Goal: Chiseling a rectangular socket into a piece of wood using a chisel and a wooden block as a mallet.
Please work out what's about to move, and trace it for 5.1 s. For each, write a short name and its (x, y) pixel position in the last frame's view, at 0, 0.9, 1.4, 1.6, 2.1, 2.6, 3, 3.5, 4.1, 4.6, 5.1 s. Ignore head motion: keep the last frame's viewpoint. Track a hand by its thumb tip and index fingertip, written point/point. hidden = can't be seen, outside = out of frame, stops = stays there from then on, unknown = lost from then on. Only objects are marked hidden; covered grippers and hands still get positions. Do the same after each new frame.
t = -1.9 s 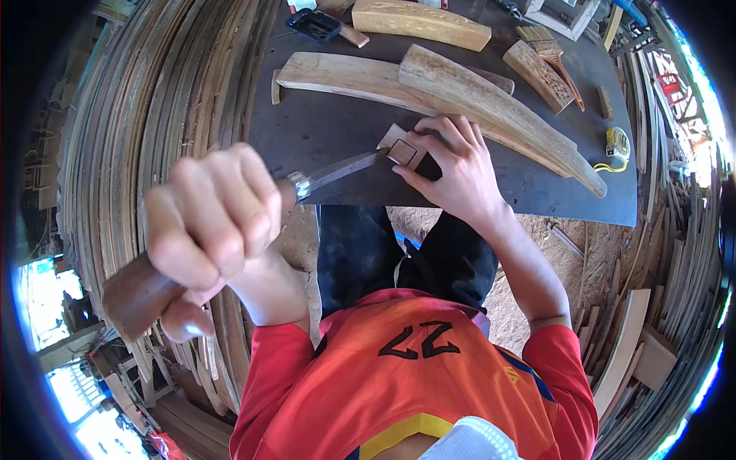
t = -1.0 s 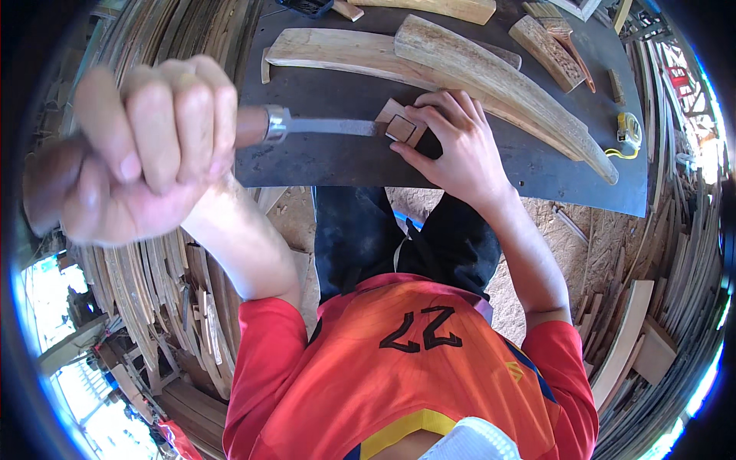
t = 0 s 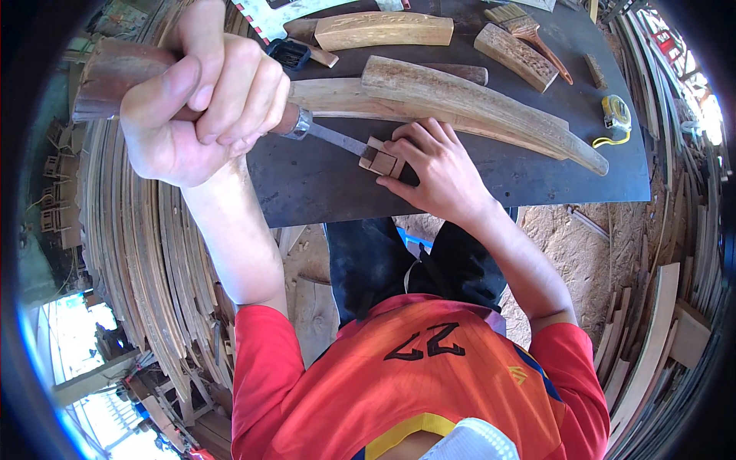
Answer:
wooden-handled chisel: (285, 120) (287, 132) (285, 154) (315, 135) (302, 138) (334, 120) (337, 117) (315, 144) (299, 147) (315, 124) (301, 160)
tapered curved wooden mallet block: (485, 106) (485, 106) (513, 77) hidden hidden hidden hidden (626, 124) (499, 110) stops
left hand: (173, 77)/(193, 93) (271, 15)/(245, 80) (336, 0)/(293, 44) (393, 26)/(383, 50) (388, 41)/(364, 80) (471, 44)/(431, 60) (467, 38)/(420, 58) (421, 88)/(374, 85) (333, 141)/(300, 112) (313, 194)/(284, 131) (261, 311)/(238, 263)
right hand: (387, 178)/(398, 150) (395, 170)/(404, 140) (489, 91)/(515, 53) unknown

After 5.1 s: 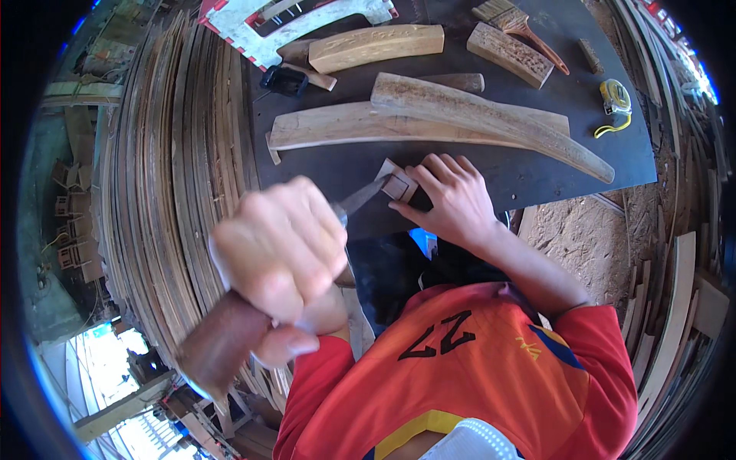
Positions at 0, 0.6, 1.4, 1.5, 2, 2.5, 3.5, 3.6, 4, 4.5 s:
wooden-handled chisel: (328, 221) (318, 244) (314, 255) (320, 248) (311, 238) (332, 281) (334, 173) (338, 164) (364, 124) (366, 152)
left hand: (316, 348)/(291, 312) (306, 357)/(281, 323) (297, 368)/(281, 341) (299, 365)/(283, 340) (274, 343)/(262, 318) (334, 404)/(316, 372) (213, 190)/(225, 171) (216, 163)/(228, 149) outside/(311, 37) (263, 76)/(276, 90)

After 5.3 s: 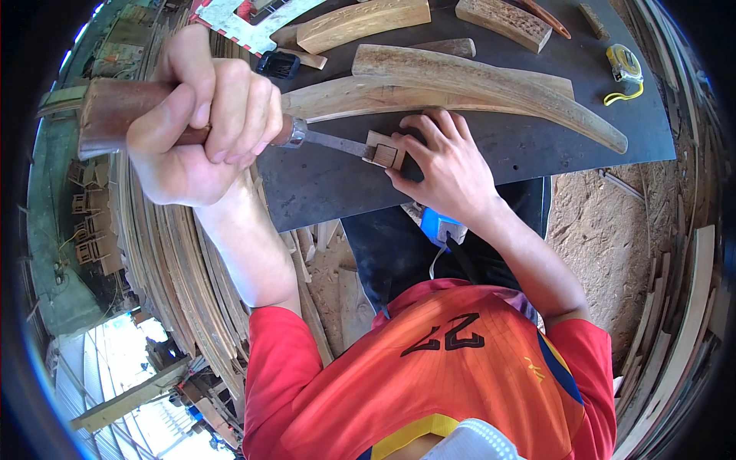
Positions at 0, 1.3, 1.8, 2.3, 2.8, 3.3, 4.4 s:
wooden-handled chisel: (283, 130) (280, 128) (327, 76) (326, 91) (277, 115) (288, 111) (265, 146)
tapered curved wooden mallet block: (495, 86) hidden hidden hidden (513, 74) (502, 87) (502, 87)
small wooden workpiece with marked rectangle: (385, 152) (380, 158) (380, 158) (380, 158) (380, 158) (380, 158) (368, 167)
left hand: (171, 107)/(190, 114) (295, 30)/(286, 70) (346, 32)/(364, 12) (348, 45)/(377, 23) (323, 33)/(304, 76) (361, 54)/(328, 70) (331, 102)/(294, 121)

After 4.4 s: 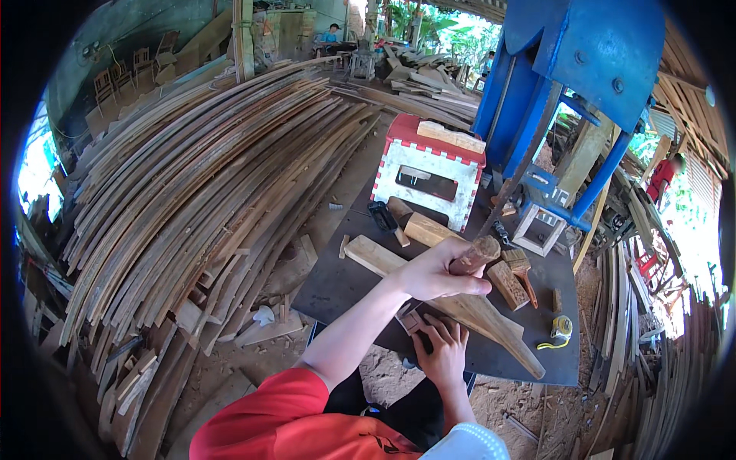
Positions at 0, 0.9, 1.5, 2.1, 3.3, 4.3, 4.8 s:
wooden-handled chisel: (443, 279) (392, 320) (391, 337) (397, 338) (403, 316) (396, 312) (439, 308)
tapered curved wooden mallet block: (489, 320) (489, 320) (489, 320) (489, 320) (465, 361) (460, 358) (461, 364)
left hand: (486, 290)/(462, 283) (424, 326)/(399, 319) (409, 340)/(387, 334) (425, 321)/(394, 330) (435, 312)/(400, 318) (349, 313)/(355, 306) (382, 293)/(431, 288)
right hand: (418, 337)/(425, 327) (415, 340)/(422, 316) (415, 339)/(424, 314) (411, 338)/(422, 312) (463, 377)/(485, 369) (462, 390)/(480, 381) (458, 397)/(474, 390)

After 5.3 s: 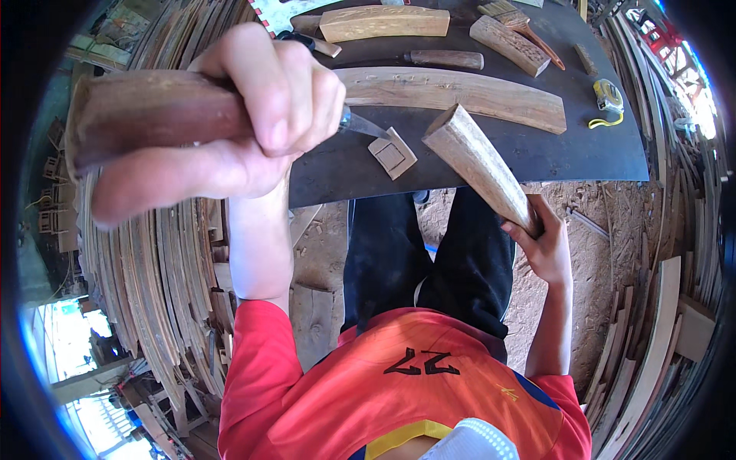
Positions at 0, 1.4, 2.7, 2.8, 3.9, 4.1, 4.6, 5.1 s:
wooden-handled chisel: (316, 117) (307, 126) (294, 87) (290, 86) (310, 86) (290, 93) (285, 95) (281, 97)
tapered curved wooden mallet block: (489, 175) (478, 187) (481, 180) stops
left hand: (106, 229)/(249, 133) outside/(381, 73) outside/(329, 0) unknown

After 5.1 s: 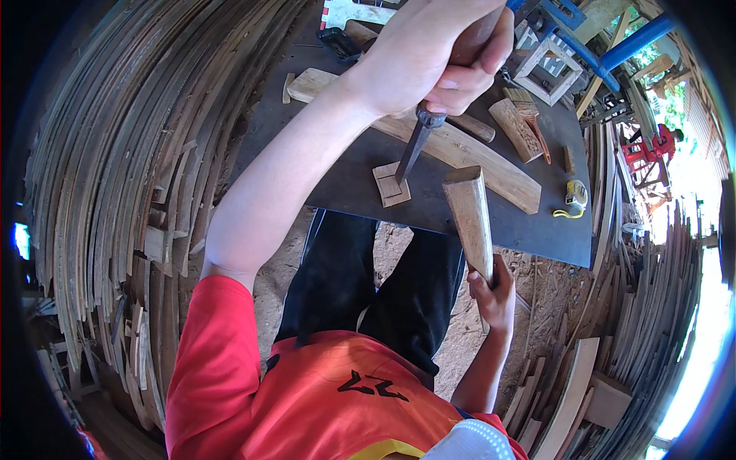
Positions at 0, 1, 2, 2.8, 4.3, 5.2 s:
wooden-handled chisel: (434, 110) (429, 109) (441, 128) (443, 122) (478, 117) (477, 118)
tapered curved wooden mallet block: (473, 230) (472, 229) (520, 219) (627, 204) (673, 116) (695, 111)
left hand: outside/(492, 71) outside/(486, 79) (533, 88)/(485, 94) (542, 91)/(499, 90) (542, 98)/(503, 95) (540, 100)/(504, 95)
right hand: (470, 273)/(476, 264) (470, 272)/(476, 263) (514, 272)/(523, 260) (607, 258)/(615, 245) (656, 244)/(669, 218) (683, 267)/(697, 232)

